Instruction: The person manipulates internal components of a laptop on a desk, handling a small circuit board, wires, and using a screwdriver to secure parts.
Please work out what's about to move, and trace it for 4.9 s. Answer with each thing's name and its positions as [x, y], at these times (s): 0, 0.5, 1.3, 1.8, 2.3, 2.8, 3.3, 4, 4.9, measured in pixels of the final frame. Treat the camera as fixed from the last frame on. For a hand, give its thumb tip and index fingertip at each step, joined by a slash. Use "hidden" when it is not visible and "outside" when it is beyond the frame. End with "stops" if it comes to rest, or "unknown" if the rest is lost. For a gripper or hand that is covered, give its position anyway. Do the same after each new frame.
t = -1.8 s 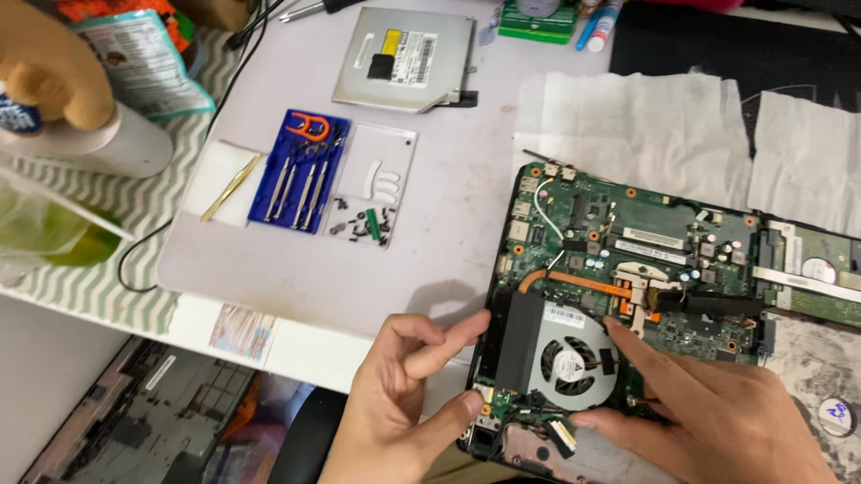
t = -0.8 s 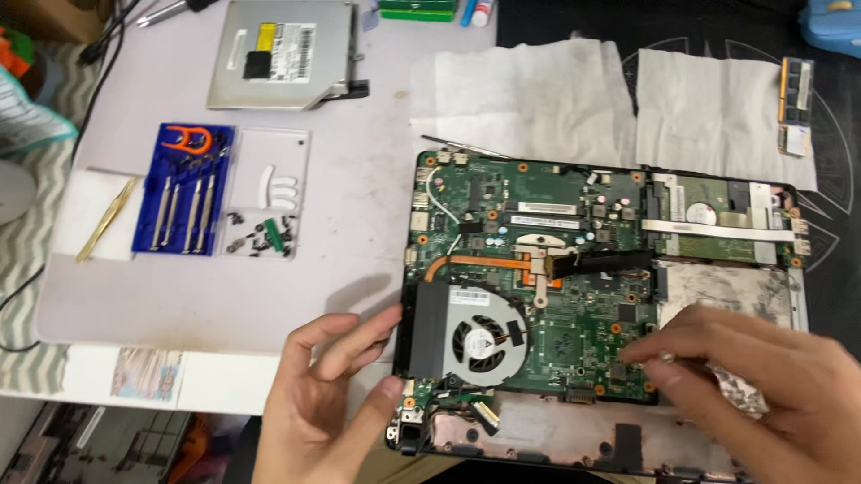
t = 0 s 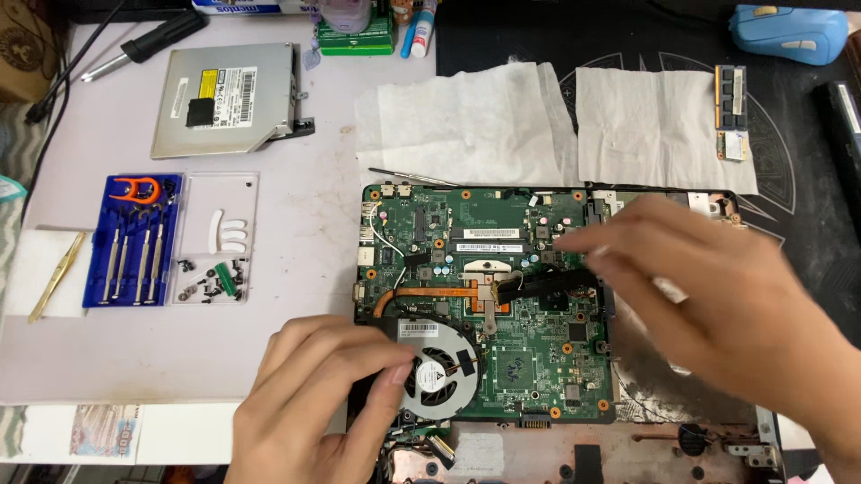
black tape-wrapped speaker module with wire: [549, 284] [534, 279] [600, 248] [653, 277] [690, 323] [653, 333] [645, 333] [643, 333] [654, 359]
silver precision screwdriver with round cap: [586, 314] [570, 277] [649, 223] [720, 250] [764, 298] [724, 300] [734, 312] [744, 311] [655, 258]
left hand: [403, 360]/[414, 352] [435, 340]/[443, 326] [447, 342]/[454, 318] [470, 336]/[472, 331] [492, 360]/[495, 347] [486, 370]/[492, 349] [487, 365]/[490, 345] [493, 370]/[500, 352] [490, 372]/[408, 407]
right hand: [602, 269]/[568, 250] [551, 302]/[548, 270] [604, 243]/[624, 270] [669, 270]/[679, 291] [705, 317]/[705, 340] [669, 328]/[682, 344] [683, 333]/[666, 339] [688, 333]/[670, 332] [619, 277]/[615, 267]

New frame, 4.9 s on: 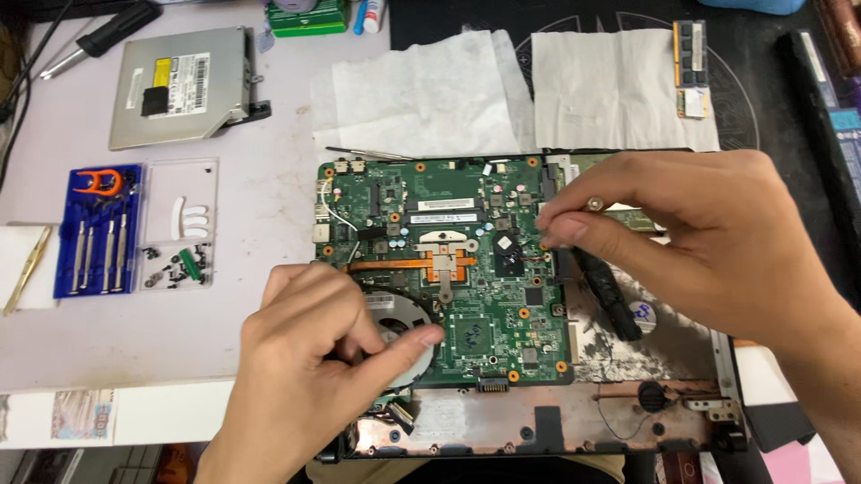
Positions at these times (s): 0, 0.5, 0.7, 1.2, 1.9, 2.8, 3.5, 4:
silver precision screwdriver with round cap: [587, 207] [493, 210] [489, 211] [481, 226] hidden hidden [489, 126] hidden
thin silver screwdriver with black tip: [370, 153] [370, 153] [370, 153] [370, 153] [370, 153] [313, 140] [273, 166] [247, 182]
left hand: [437, 331]/[352, 366] [399, 289]/[370, 292] [390, 266]/[372, 265] [466, 259]/[476, 240] [487, 239]/[448, 262] [273, 156]/[317, 155] [251, 163]/[270, 148] [415, 209]/[433, 191]
right hand: [553, 229]/[550, 220] [476, 226]/[472, 221] [476, 228]/[467, 222] [479, 239]/[467, 230] [472, 236]/[525, 253] [360, 140]/[372, 137] [434, 166]/[437, 164] [470, 234]/[518, 246]

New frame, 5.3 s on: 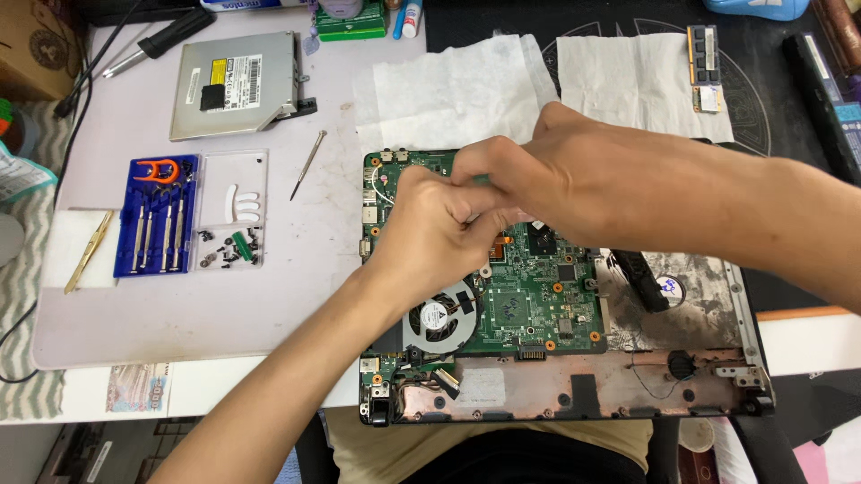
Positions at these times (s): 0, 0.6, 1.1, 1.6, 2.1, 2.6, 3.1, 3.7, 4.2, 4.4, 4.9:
silver precision screwdriver with round cap: hidden hidden hidden hidden hidden hidden hidden [636, 175] [605, 172] [594, 181] [573, 168]
left hand: [510, 207]/[531, 209] [518, 202]/[511, 216] [530, 222]/[532, 215] [520, 229]/[508, 232] [507, 226]/[502, 235] [520, 233]/[491, 231] [487, 217]/[480, 245] [486, 204]/[499, 210] [502, 187]/[485, 193] [506, 231]/[509, 224] [515, 234]/[505, 252]
right hand: [519, 219]/[480, 174] [502, 221]/[555, 189] [508, 252]/[552, 195] [512, 227]/[539, 211] [513, 217]/[545, 209] [543, 205]/[553, 215] [623, 186]/[599, 185] [638, 177]/[622, 168] [586, 190]/[573, 183] [577, 203]/[565, 195] [558, 189]/[553, 181]

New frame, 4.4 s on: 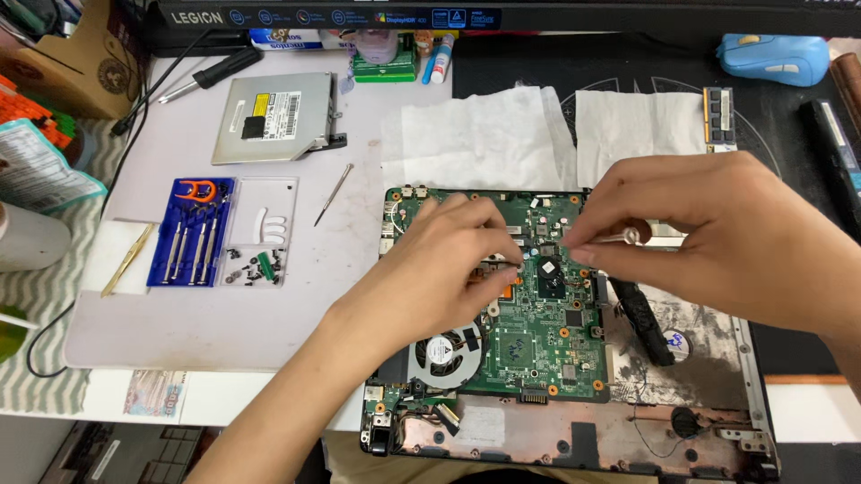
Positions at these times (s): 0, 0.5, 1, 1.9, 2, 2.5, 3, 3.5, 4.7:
silver precision screwdriver with round cap: [599, 241] [580, 226] [624, 211] [650, 211] [652, 209] [658, 209] [653, 219] [636, 221] [536, 255]
left hand: [514, 277]/[518, 270] [523, 278]/[512, 296] [524, 266]/[512, 263] [528, 248]/[517, 247] [532, 247]/[516, 249] [516, 256]/[513, 260] [515, 254]/[510, 253] [547, 247]/[515, 247] [508, 261]/[513, 266]
right hand: [581, 260]/[570, 251] [564, 244]/[560, 236] [599, 215]/[603, 209] [626, 209]/[637, 203] [627, 207]/[641, 200] [630, 201]/[644, 204] [626, 211]/[646, 206] [615, 223]/[631, 205] [541, 254]/[531, 236]

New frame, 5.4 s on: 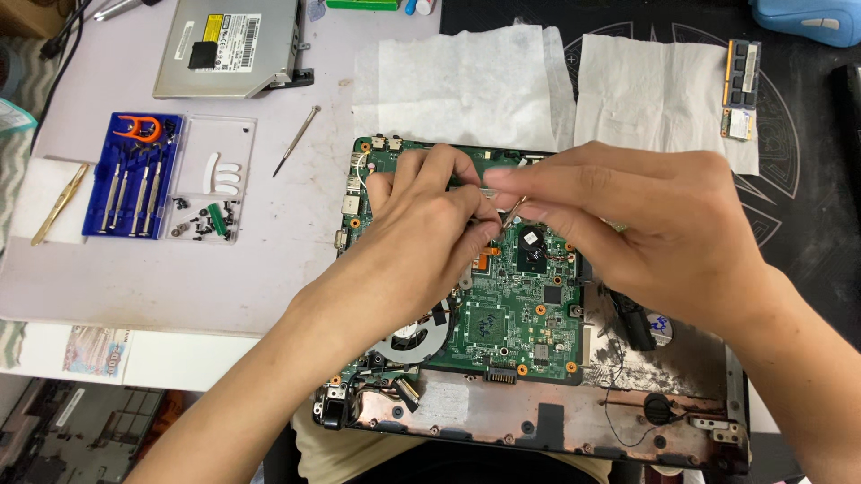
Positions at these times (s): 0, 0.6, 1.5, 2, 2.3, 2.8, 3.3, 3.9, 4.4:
silver precision screwdriver with round cap: [515, 210] [614, 149] [668, 121] [675, 126] [684, 121] [675, 130] [656, 134] [540, 200] [523, 214]
left hand: [495, 228]/[494, 222] [505, 244]/[485, 242] [482, 220]/[489, 226] [491, 229]/[487, 226] [506, 218]/[498, 216] [505, 232]/[488, 232] [495, 229]/[489, 242] [468, 260]/[485, 213] [459, 219]/[500, 217]
right hand: [523, 208]/[497, 178] [640, 135]/[661, 95] [683, 110]/[718, 65] [690, 114]/[736, 65] [688, 114]/[738, 65] [686, 116]/[731, 70] [677, 121]/[714, 75] [541, 196]/[543, 177] [535, 202]/[528, 186]

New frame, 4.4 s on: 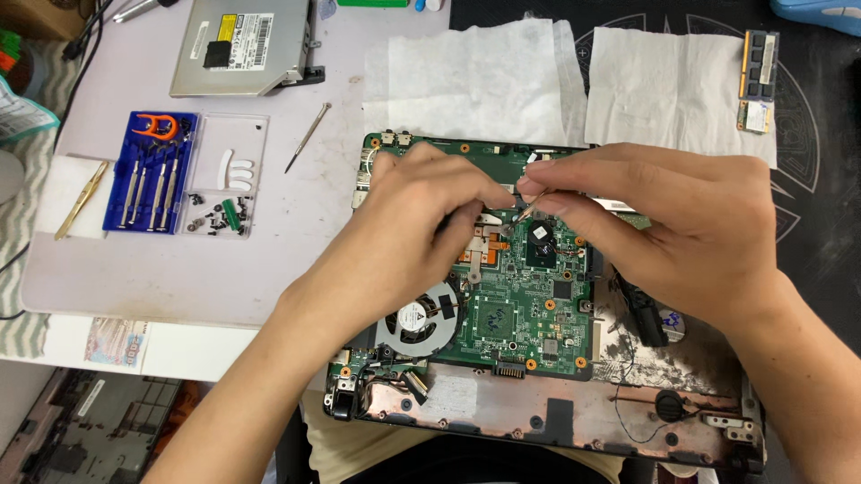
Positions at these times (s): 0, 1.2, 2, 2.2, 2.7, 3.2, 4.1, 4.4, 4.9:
silver precision screwdriver with round cap: [531, 207] [522, 205] [526, 208] [526, 215] [527, 212] [526, 203] [524, 207] [447, 203] [436, 202]
left hand: [467, 213]/[508, 212] [467, 221]/[483, 194] [493, 238]/[483, 247] [485, 234]/[486, 246] [527, 236]/[526, 243] [505, 242]/[511, 216] [416, 231]/[451, 192] [433, 254]/[434, 213] [427, 247]/[430, 234]
right hand: [543, 196]/[536, 179] [529, 199]/[515, 184] [523, 213]/[533, 189] [527, 209]/[534, 194] [519, 222]/[524, 188] [542, 182]/[526, 159] [539, 192]/[534, 175] [467, 182]/[459, 171] [458, 179]/[441, 174]

